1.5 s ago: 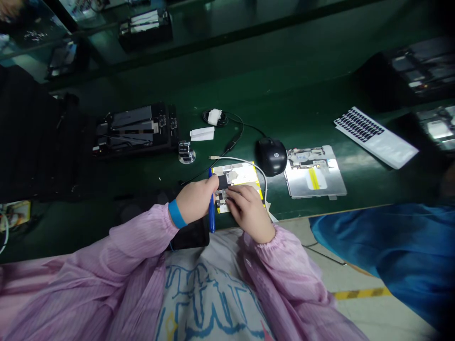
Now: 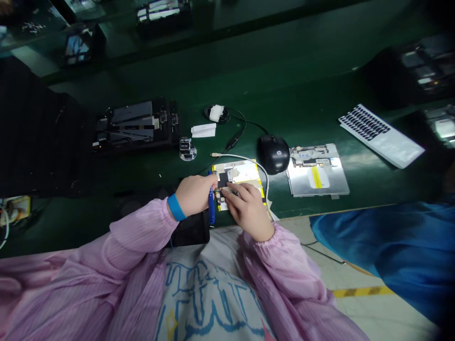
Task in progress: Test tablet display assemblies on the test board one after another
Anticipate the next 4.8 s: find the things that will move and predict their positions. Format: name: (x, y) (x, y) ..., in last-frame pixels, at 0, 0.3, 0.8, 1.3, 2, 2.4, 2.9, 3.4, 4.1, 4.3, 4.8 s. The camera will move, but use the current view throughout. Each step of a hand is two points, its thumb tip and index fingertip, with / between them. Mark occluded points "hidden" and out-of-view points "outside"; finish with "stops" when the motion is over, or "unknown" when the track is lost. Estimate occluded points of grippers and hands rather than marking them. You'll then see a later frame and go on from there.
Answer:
blue pen: (211, 203) (213, 201) (214, 202) (113, 215) (96, 223) (92, 220) (96, 218) (95, 221) (83, 223) (87, 221) (88, 221)
black tablet display assembly: (179, 225) (179, 225) (179, 225) (159, 221) (157, 223) (152, 225) (156, 227) (149, 231) (145, 229) (149, 225) (152, 224)
left hand: (213, 193)/(212, 191) (213, 191)/(212, 190) (213, 191)/(213, 190) (133, 198)/(122, 201) (107, 208)/(99, 210) (106, 206)/(100, 207) (108, 201)/(108, 205) (100, 204)/(108, 207) (80, 215)/(101, 205) (83, 211)/(101, 204) (89, 213)/(103, 203)
right hand: (227, 200)/(221, 191) (226, 201)/(220, 190) (223, 203)/(220, 190) (226, 192)/(221, 183) (222, 185)/(226, 172) (175, 243)/(166, 231) (164, 257)/(148, 237) (141, 264)/(125, 238) (109, 220)/(110, 222) (125, 228)/(129, 229) (200, 198)/(207, 195)

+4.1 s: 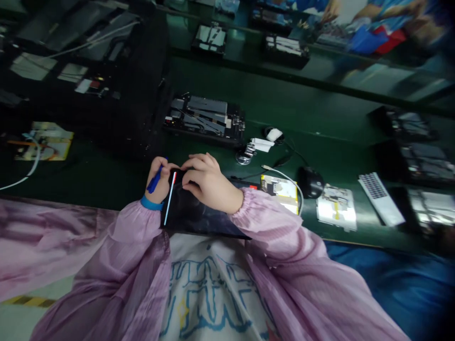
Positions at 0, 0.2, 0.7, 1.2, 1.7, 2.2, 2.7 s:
left hand: (166, 169)/(168, 169) (169, 167)/(168, 168) (174, 171)/(169, 167) (177, 171)/(171, 168) (175, 168)/(171, 168) stops
right hand: (185, 184)/(184, 187) (215, 195)/(215, 198) (311, 189)/(311, 189) (364, 193)/(369, 197) (219, 288)/(206, 253) (285, 217)/(276, 203) (337, 132)/(316, 137)

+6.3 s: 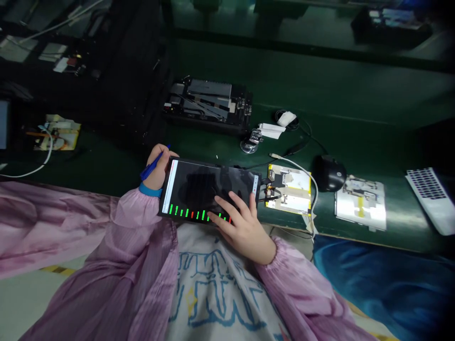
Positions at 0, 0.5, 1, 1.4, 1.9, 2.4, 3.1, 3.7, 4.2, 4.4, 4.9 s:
blue pen: hidden (155, 162) (156, 161) (162, 157) (166, 157) (162, 158) stops
white USB cable: (311, 176) (311, 176) (306, 189) (328, 183) (334, 180) (328, 182) (326, 184) (321, 182) stops
right hand: (218, 224)/(209, 214) (261, 185)/(262, 171) (270, 178)/(272, 179) (273, 197)/(271, 197) (273, 197)/(267, 196) (266, 199)/(263, 197) (264, 199)/(261, 197) (264, 200)/(266, 204) (264, 200)/(268, 204) (264, 199)/(267, 202) (287, 200)/(280, 195)

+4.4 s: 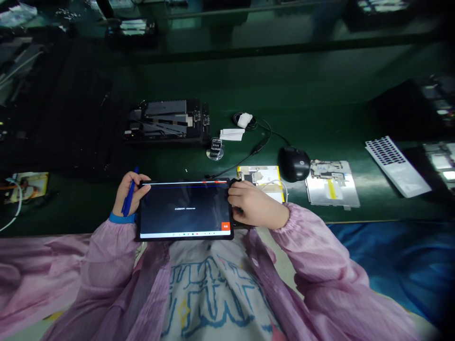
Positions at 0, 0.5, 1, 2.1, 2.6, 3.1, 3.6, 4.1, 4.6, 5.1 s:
white USB cable: (277, 183) (277, 183) (279, 189) (279, 184) (280, 181) (280, 182) (278, 182) (276, 195) (281, 174) (281, 174)
left hand: (151, 185)/(137, 183) (151, 184)/(136, 182) (151, 183)/(136, 183) (153, 183)/(137, 186) (153, 184)/(138, 185) (152, 183)/(137, 186) (151, 181)/(134, 183) (148, 182)/(130, 183) (147, 185)/(130, 186) (147, 186)/(129, 188)
right hand: (235, 208)/(237, 211) (256, 204)/(249, 201) (252, 210)/(254, 214) (239, 207)/(236, 206) (239, 208)/(238, 208) (243, 205)/(243, 207) (262, 200)/(260, 199) (267, 193)/(261, 195) (244, 162)/(238, 153) (235, 165)/(231, 164)

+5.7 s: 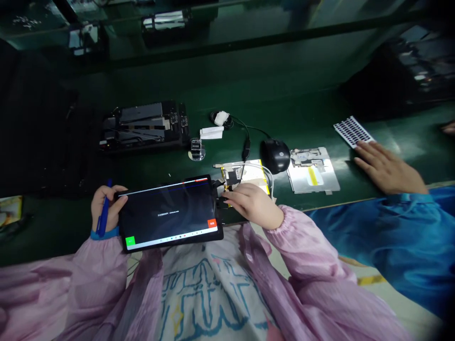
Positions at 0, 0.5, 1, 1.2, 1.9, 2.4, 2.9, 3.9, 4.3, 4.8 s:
blue pen: (105, 209) (106, 206) (108, 207) (112, 205) (112, 212) (117, 211) (116, 212) (105, 216) (116, 211) (113, 214)
black tablet display assembly: (168, 213) (170, 213) (170, 211) (171, 212) (172, 219) (171, 218) (171, 219) (167, 221) (175, 218) (171, 222)
black earphone cable: (246, 147) (245, 144) (244, 144) (244, 143) (238, 155) (238, 155) (236, 154) (235, 153) (239, 148) (242, 145)
left hand: (129, 196)/(108, 199) (132, 195)/(111, 196) (132, 194)/(112, 197) (133, 192)/(114, 196) (131, 201)/(118, 202) (135, 203)/(121, 204) (132, 202)/(121, 203) (118, 201)/(110, 205) (134, 200)/(121, 202) (125, 201)/(118, 204)
right hand: (226, 202)/(220, 198) (224, 204)/(220, 201) (221, 203)/(220, 204) (220, 202)/(219, 204) (217, 211)/(215, 205) (216, 212)/(217, 210) (217, 212)/(217, 208) (219, 211)/(218, 208) (225, 207)/(223, 205) (209, 199)/(212, 171)

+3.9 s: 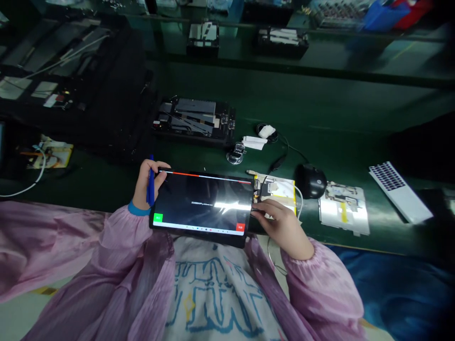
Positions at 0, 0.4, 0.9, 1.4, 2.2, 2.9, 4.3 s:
black earphone cable: (277, 163) (281, 159) (287, 157) stops
left hand: (166, 172)/(156, 173) (177, 176)/(164, 174) (170, 174)/(160, 175) (167, 173)/(161, 174) (170, 173)/(160, 173) (166, 175)/(155, 172) (161, 166)/(163, 165)
right hand: (252, 211)/(249, 208) (257, 209)/(253, 207) (248, 196)/(262, 171) (187, 240)/(186, 209) (215, 237)/(213, 223) (223, 238)/(241, 205) (231, 232)/(244, 218)

